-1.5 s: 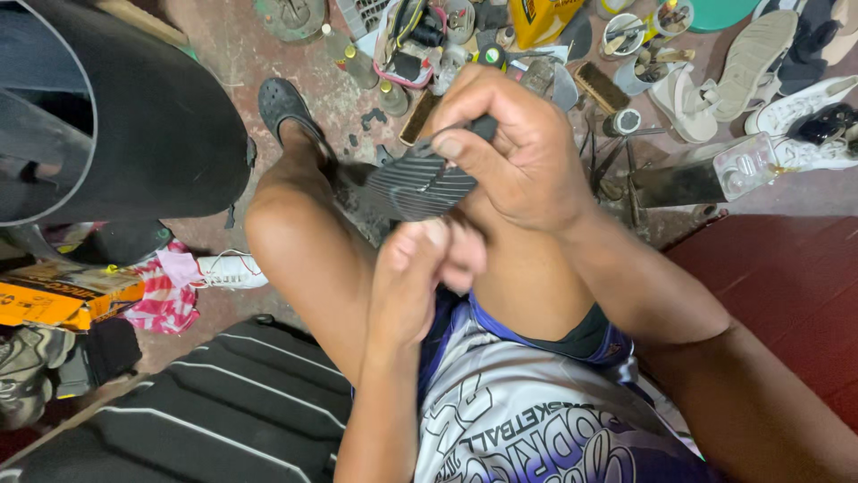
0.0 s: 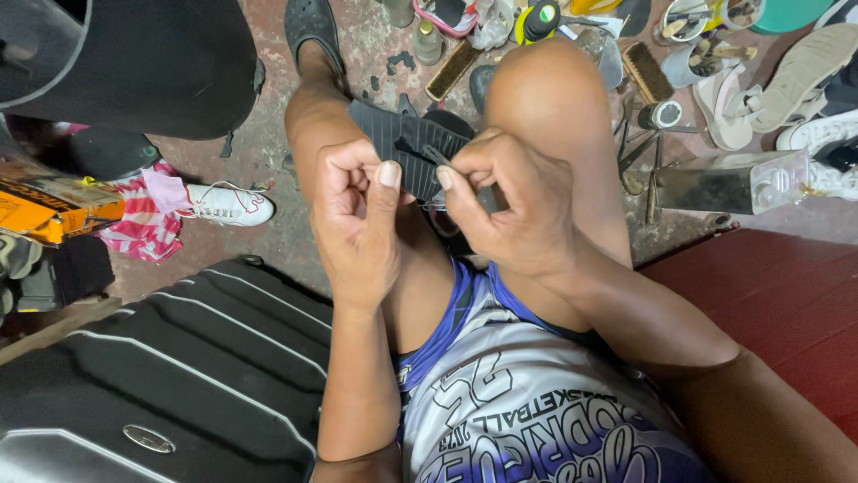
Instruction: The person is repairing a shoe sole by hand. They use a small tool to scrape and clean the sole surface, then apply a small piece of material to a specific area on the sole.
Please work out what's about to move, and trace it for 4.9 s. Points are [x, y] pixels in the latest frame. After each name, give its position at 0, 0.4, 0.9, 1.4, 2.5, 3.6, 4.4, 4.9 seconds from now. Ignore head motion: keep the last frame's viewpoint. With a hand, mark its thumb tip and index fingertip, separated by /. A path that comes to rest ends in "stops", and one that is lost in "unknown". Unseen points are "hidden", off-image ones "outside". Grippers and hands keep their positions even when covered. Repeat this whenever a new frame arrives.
black ribbed rubber sole: [418, 145] [410, 156] [411, 167] [418, 166] [414, 164] [403, 152] stops
small thin cutting blade: [437, 158] [428, 177] [407, 202] [417, 201] [422, 176] [414, 160] [404, 158] [413, 159]
left hand: [387, 167]/[382, 159] [390, 184]/[379, 183] [389, 204]/[377, 200] [399, 202]/[386, 193] [401, 184]/[393, 178] [395, 170]/[387, 163] [382, 167]/[378, 158] [392, 167]/[385, 160]
right hand: [443, 172]/[461, 167] [426, 186]/[440, 182] [419, 212]/[430, 204] [427, 212]/[436, 204] [425, 189]/[439, 183] [424, 175]/[433, 167] [412, 169]/[426, 165] [423, 180]/[437, 176]

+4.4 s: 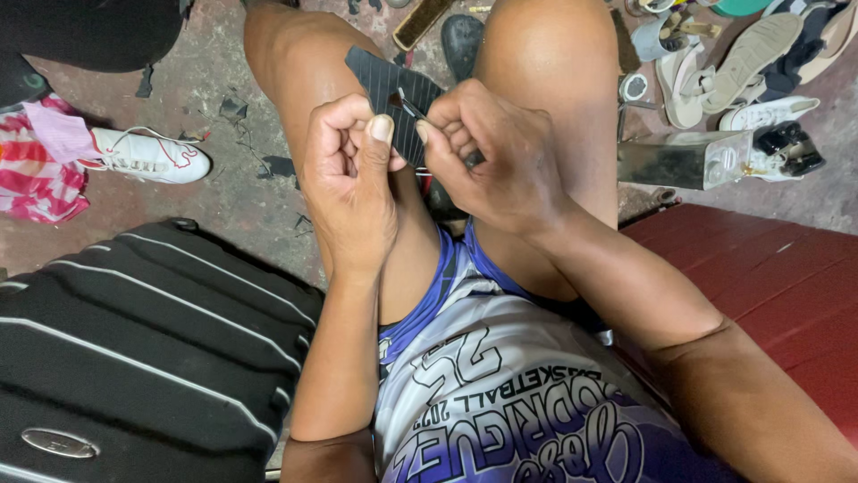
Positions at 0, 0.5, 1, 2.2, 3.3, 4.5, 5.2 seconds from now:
black ribbed rubber sole: [402, 102] [409, 102] [407, 101] [409, 104] [417, 103] [411, 105] [436, 117]
small thin cutting blade: [414, 113] [421, 115] [423, 117] [427, 121] [429, 119] [488, 107] [641, 78]
left hand: [384, 122]/[377, 111] [395, 122]/[385, 113] [382, 115]/[377, 108] [387, 123]/[382, 118] [400, 125]/[395, 119] [373, 121]/[368, 112] [401, 140]/[393, 130]
right hand: [421, 126]/[440, 122] [431, 141]/[449, 137] [434, 134]/[451, 136] [434, 140]/[452, 139] [430, 142]/[448, 141] [482, 125]/[498, 125] [637, 96]/[626, 86]

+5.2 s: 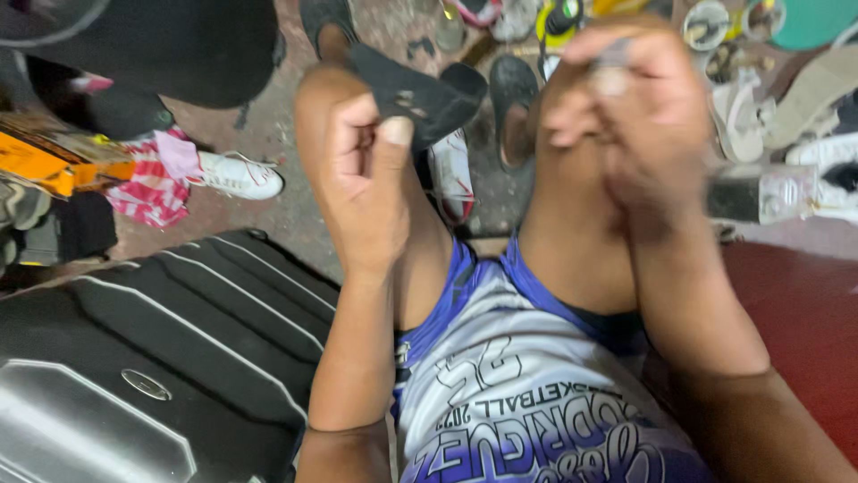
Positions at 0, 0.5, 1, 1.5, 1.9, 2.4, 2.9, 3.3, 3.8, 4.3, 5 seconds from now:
black ribbed rubber sole: [422, 97] [367, 146] [394, 117] [399, 61] [560, 119] [516, 19] outside outside outside [182, 69] [279, 56]
small thin cutting blade: [611, 56] outside hidden hidden hidden hidden hidden hidden hidden hidden hidden
white sneaker with red trim: [452, 174] [452, 174] [452, 174] [452, 174] [452, 174] [452, 174] [452, 174] [391, 104] [189, 121] [206, 12] [285, 9]
left hand: [392, 116]/[388, 109] [259, 78]/[304, 82] [332, 53]/[342, 95] [367, 39]/[370, 36] [690, 232]/[719, 191] [243, 111]/[250, 115] [264, 40]/[263, 40] [291, 81]/[289, 76] [237, 144]/[245, 125] [292, 73]/[315, 35] [360, 79]/[391, 39]
right hand: [607, 72]/[601, 66] outside unknown

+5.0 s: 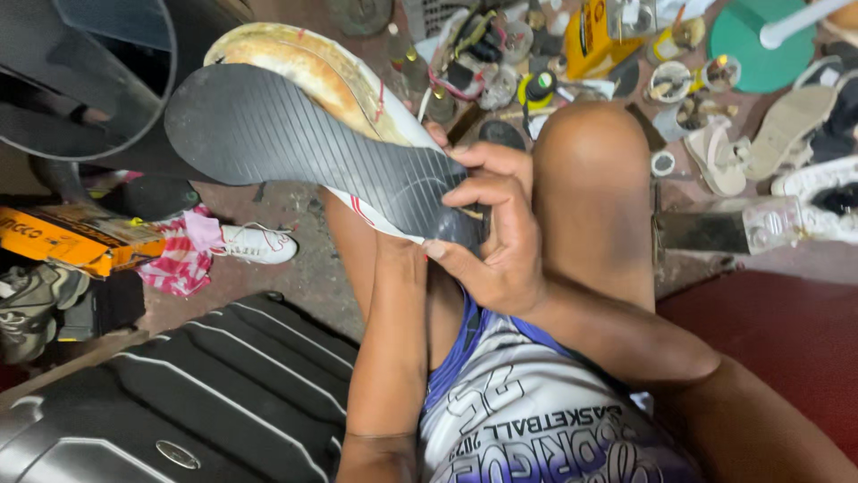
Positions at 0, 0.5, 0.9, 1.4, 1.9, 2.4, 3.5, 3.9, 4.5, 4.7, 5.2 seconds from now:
black ribbed rubber sole: [322, 150] [485, 28] [441, 81] [409, 119] [448, 133] [449, 140] [391, 144] [380, 156] [471, 113] [449, 106] [382, 188]
white sneaker with red trim: [328, 107] [377, 145] [402, 139] [372, 152] [397, 163] [428, 196] [381, 189] [379, 216] [436, 144] [417, 154] [412, 164]
left hand: [388, 158]/[414, 124] [420, 159]/[448, 134] [440, 165]/[456, 117] [423, 149]/[451, 122] [445, 155]/[481, 142] [455, 164]/[493, 157] [421, 147]/[459, 137] [426, 146]/[464, 122] [411, 191]/[428, 152] [341, 189]/[329, 144] [310, 132]/[282, 110]
right hand: [429, 238]/[457, 191] [675, 101]/[672, 35] [506, 139]/[551, 67] [454, 246]/[479, 206] [475, 119]/[468, 92] [483, 138]/[490, 114] [440, 254]/[466, 200] [451, 248]/[479, 172] [511, 186]/[479, 159] [496, 208]/[490, 151] [461, 251]/[468, 184]

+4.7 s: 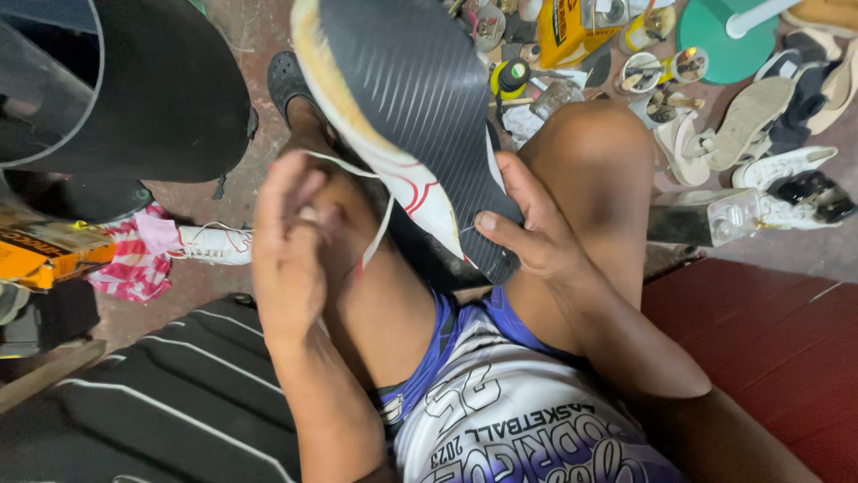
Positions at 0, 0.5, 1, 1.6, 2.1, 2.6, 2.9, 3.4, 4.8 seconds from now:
black ribbed rubber sole: [429, 114] [361, 205] [362, 217] [393, 243] [367, 189] [360, 180] [357, 179] [346, 178] [428, 303]
white sneaker with red trim: [395, 161] [393, 178] [393, 191] [405, 212] [359, 226] [340, 202] [337, 201] [330, 135] [440, 253]
left hand: [317, 208]/[301, 155] [280, 154]/[246, 126] [250, 152]/[257, 143] [318, 216]/[296, 185] [263, 94]/[251, 87] [245, 97]/[239, 79] [244, 98]/[241, 83] [224, 123]/[230, 90] [395, 332]/[381, 289]
right hand: [481, 221]/[473, 159] [446, 263]/[451, 193] [444, 275]/[441, 207] [452, 272]/[433, 210] [451, 234]/[418, 190] [427, 289]/[426, 178] [415, 279]/[426, 172] [484, 283]/[444, 136] [450, 296]/[460, 211]

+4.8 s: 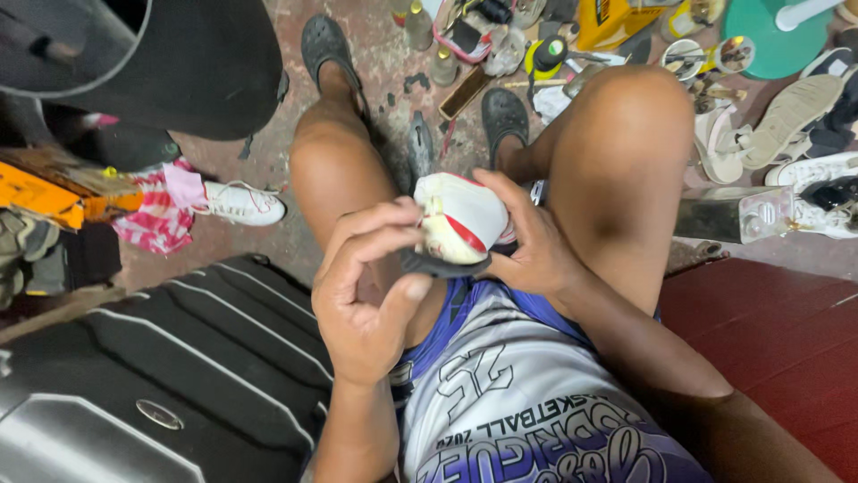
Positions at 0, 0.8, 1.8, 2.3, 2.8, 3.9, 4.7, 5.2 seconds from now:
black ribbed rubber sole: [446, 267] [436, 261] [447, 248] [452, 238] [448, 243] [462, 262] [465, 235] [460, 219]
white sneaker with red trim: [460, 217] [454, 221] [435, 204] [431, 196] [432, 194] [446, 206] [451, 189] [458, 178]
left hand: [426, 279]/[410, 239] [413, 246]/[408, 234] [424, 205]/[431, 174] [423, 205]/[423, 182] [425, 217]/[425, 188] [442, 225]/[443, 190] [444, 219]/[445, 165] [445, 197]/[448, 142]
right hand: [467, 262]/[483, 175] [480, 257]/[474, 180] [454, 242]/[478, 218] [465, 220]/[481, 215] [467, 235]/[481, 224] [473, 252]/[495, 243] [475, 255]/[494, 198] [469, 243]/[476, 152]

